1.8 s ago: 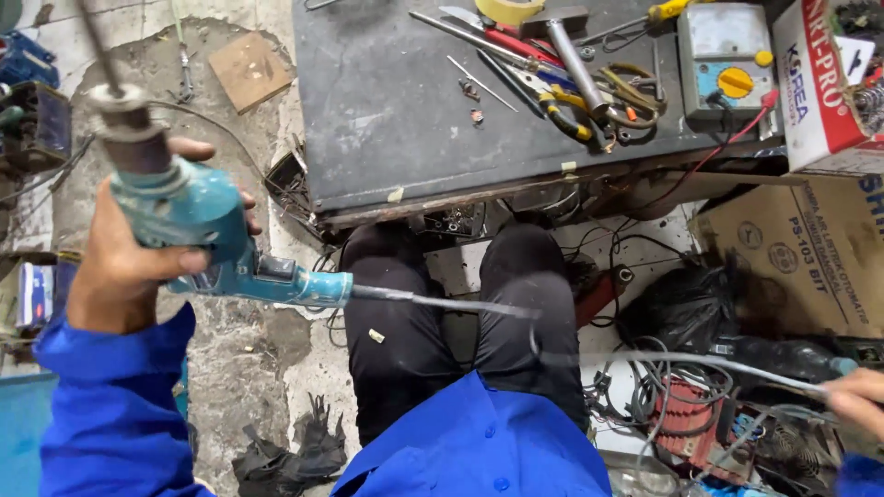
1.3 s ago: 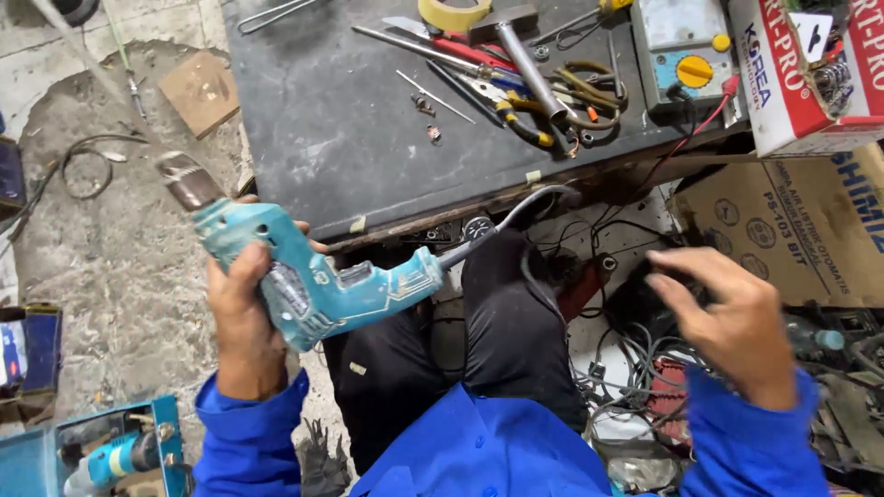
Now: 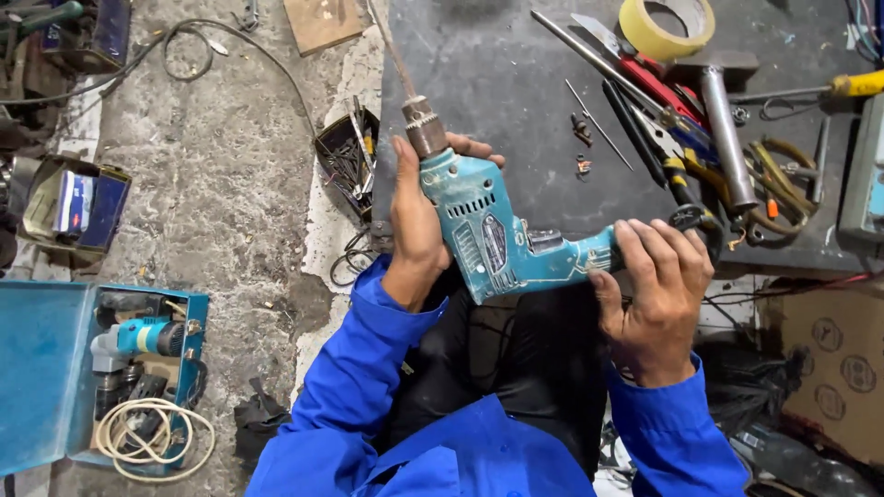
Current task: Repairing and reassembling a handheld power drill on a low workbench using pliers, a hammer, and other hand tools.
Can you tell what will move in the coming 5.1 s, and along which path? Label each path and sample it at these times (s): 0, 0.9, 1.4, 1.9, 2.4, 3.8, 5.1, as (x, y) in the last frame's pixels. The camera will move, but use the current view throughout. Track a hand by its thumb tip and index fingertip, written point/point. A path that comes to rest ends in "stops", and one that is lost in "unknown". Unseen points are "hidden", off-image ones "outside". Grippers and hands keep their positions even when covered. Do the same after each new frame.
teal power drill: (486, 237) (493, 240) (501, 244) (497, 248) (503, 264) (491, 252) (486, 251)
long metal mixing rod: (391, 44) (393, 5) (422, 9) (424, 22) (448, 44) (436, 22) outside
T-handle chuck key: (818, 173) (818, 173) (825, 150) (847, 145) outside (561, 172) hidden
left hand: (394, 143)/(465, 144) (412, 141)/(469, 138) (428, 140)/(482, 146) (427, 144)/(483, 147) (435, 147)/(490, 154) (429, 138)/(481, 147) (427, 137)/(479, 145)
right hand: (586, 272)/(619, 225) (836, 212)/(821, 183) (818, 189)/(817, 167) (835, 178)/(874, 130) (829, 293)/(844, 263) (592, 172)/(588, 179) unknown

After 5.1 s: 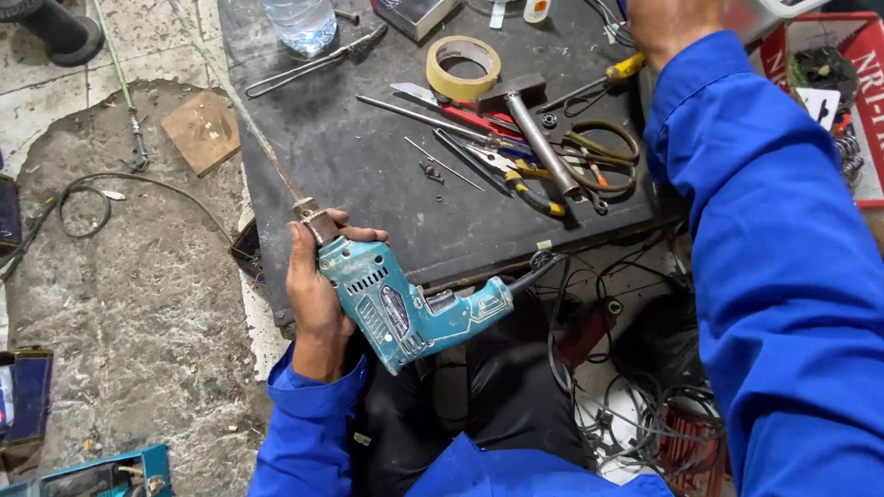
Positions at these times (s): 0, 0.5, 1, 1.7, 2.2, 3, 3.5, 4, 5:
teal power drill: (383, 304) (386, 303) (384, 300) (389, 298) (385, 308) (417, 410) (432, 420) (445, 425) (465, 450)
long metal mixing rod: (242, 110) (250, 124) (257, 120) (264, 118) (250, 132) (338, 223) (428, 216) (438, 201) (420, 205)
T-handle chuck key: hidden hidden hidden outside (772, 190) (452, 347) (473, 327) (466, 347) (459, 372)
left hand: (289, 226)/(342, 216) (292, 229)/(345, 218) (294, 225)/(345, 216) (307, 220)/(345, 213) (284, 227)/(341, 211) (372, 359)/(406, 326) (420, 369)/(440, 328) (427, 349)/(455, 332) (432, 342)/(461, 348)

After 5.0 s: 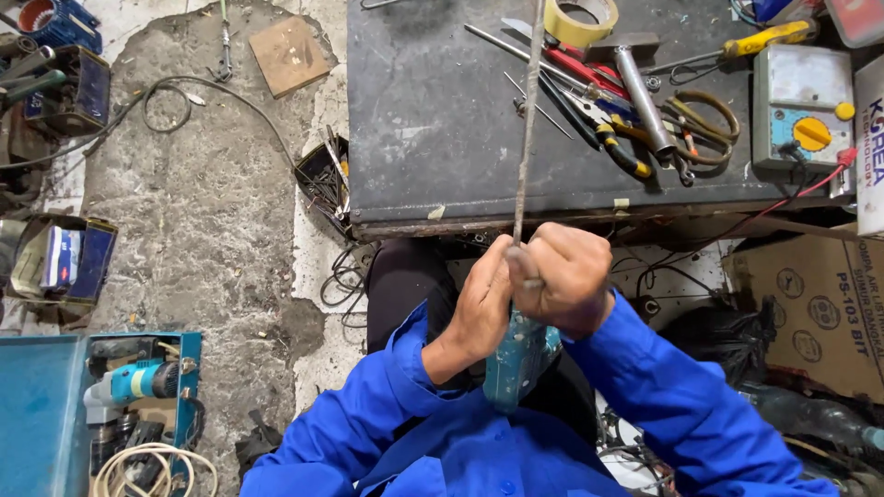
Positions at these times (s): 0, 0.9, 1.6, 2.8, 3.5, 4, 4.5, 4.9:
teal power drill: (517, 356) (490, 341) (485, 335) (488, 340) (485, 335) (486, 338) (481, 335) (479, 333)
long metal mixing rod: (529, 117) (481, 98) (451, 94) (485, 100) (527, 104) (495, 105) (499, 104) (543, 114)
T-handle chuck key: (530, 282) (497, 292) (485, 276) (525, 235) (540, 250) (504, 256) (568, 141) (559, 144)
left hand: (509, 251)/(530, 268) (481, 240)/(505, 246) (467, 233)/(495, 238) (490, 244)/(515, 230) (498, 258)/(523, 219) (499, 255)/(513, 210) (495, 260)/(515, 228) (502, 281)/(525, 252)
right hand: (514, 248)/(537, 277) (499, 260)/(499, 275) (513, 256)/(487, 248) (520, 263)/(509, 243) (515, 274)/(513, 267) (514, 276)/(499, 261) (569, 154)/(579, 147) (542, 164)/(529, 157)

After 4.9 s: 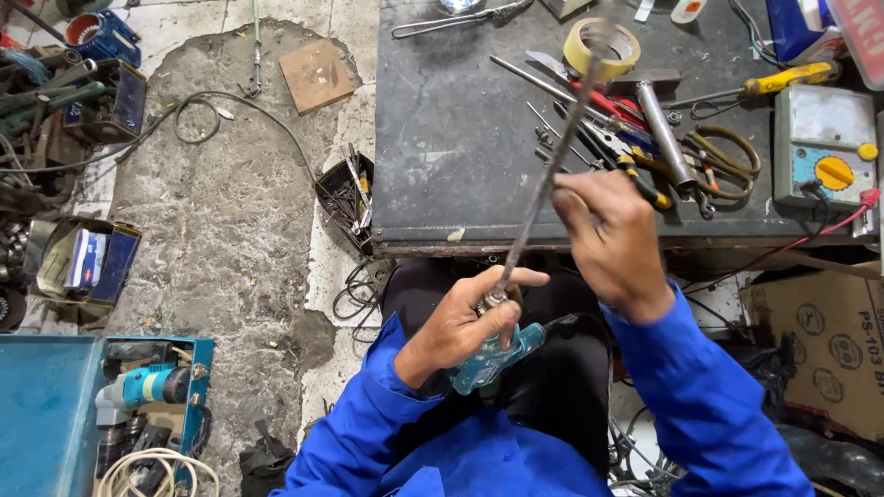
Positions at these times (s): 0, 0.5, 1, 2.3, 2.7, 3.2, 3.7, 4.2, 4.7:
teal power drill: (493, 356) (559, 372) (573, 358) (578, 354) (579, 349) (577, 358) (570, 359) (568, 352) (538, 348)
long metal mixing rod: (564, 145) (705, 159) (768, 184) (774, 188) (763, 161) (756, 161) (750, 150) (674, 156) (520, 147)
T-handle chuck key: (555, 163) (555, 163) (555, 163) (555, 163) (555, 163) (555, 163) (555, 163) (555, 163) (581, 179)
left hand: (518, 305)/(542, 278) (595, 338)/(587, 345) (598, 331)/(604, 310) (592, 335)/(573, 323) (589, 322)/(590, 302) (582, 323)/(581, 316) (589, 323)/(592, 314) (568, 310)/(581, 303) (521, 294)/(536, 285)
right hand: (561, 193)/(548, 185) (580, 287)/(564, 272) (614, 278)/(605, 270) (616, 255)/(577, 316) (657, 254)/(594, 295) (669, 252)/(610, 304) (675, 246)/(619, 295) (637, 233)/(569, 276) (581, 194)/(585, 176)

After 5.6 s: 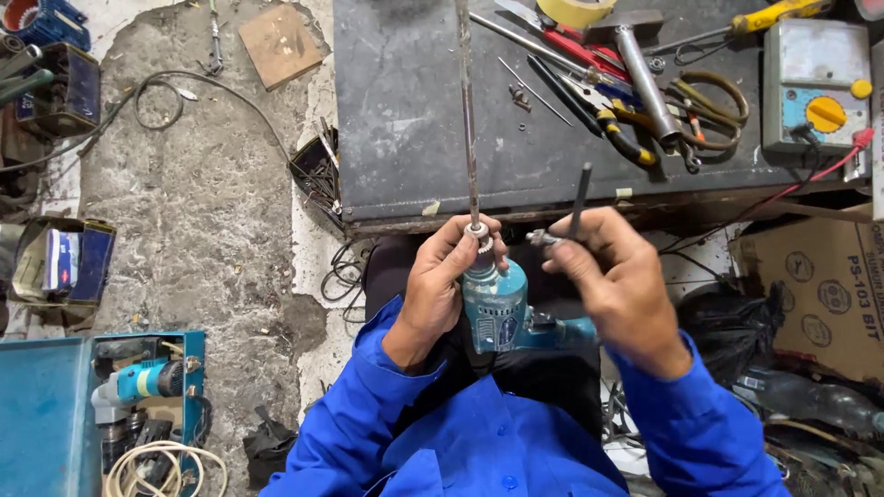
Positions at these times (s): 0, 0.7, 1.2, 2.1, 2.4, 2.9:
teal power drill: (497, 306) (523, 311) (541, 321) (535, 319) (537, 312) (535, 311)
long metal mixing rod: (468, 110) (549, 120) (610, 128) (600, 124) (598, 114) (584, 118)
T-handle chuck key: (570, 224) (567, 250) (605, 258) (565, 270) (578, 280) (568, 279)
left hand: (473, 235)/(498, 227) (515, 246)/(531, 222) (560, 259)/(569, 239) (550, 260)/(557, 241) (551, 256)/(556, 238) (547, 251)/(552, 235)
right hand: (558, 245)/(554, 228) (544, 267)/(548, 256) (568, 277)/(572, 264) (567, 280)/(572, 280) (578, 272)/(570, 255) (573, 264)/(578, 246)

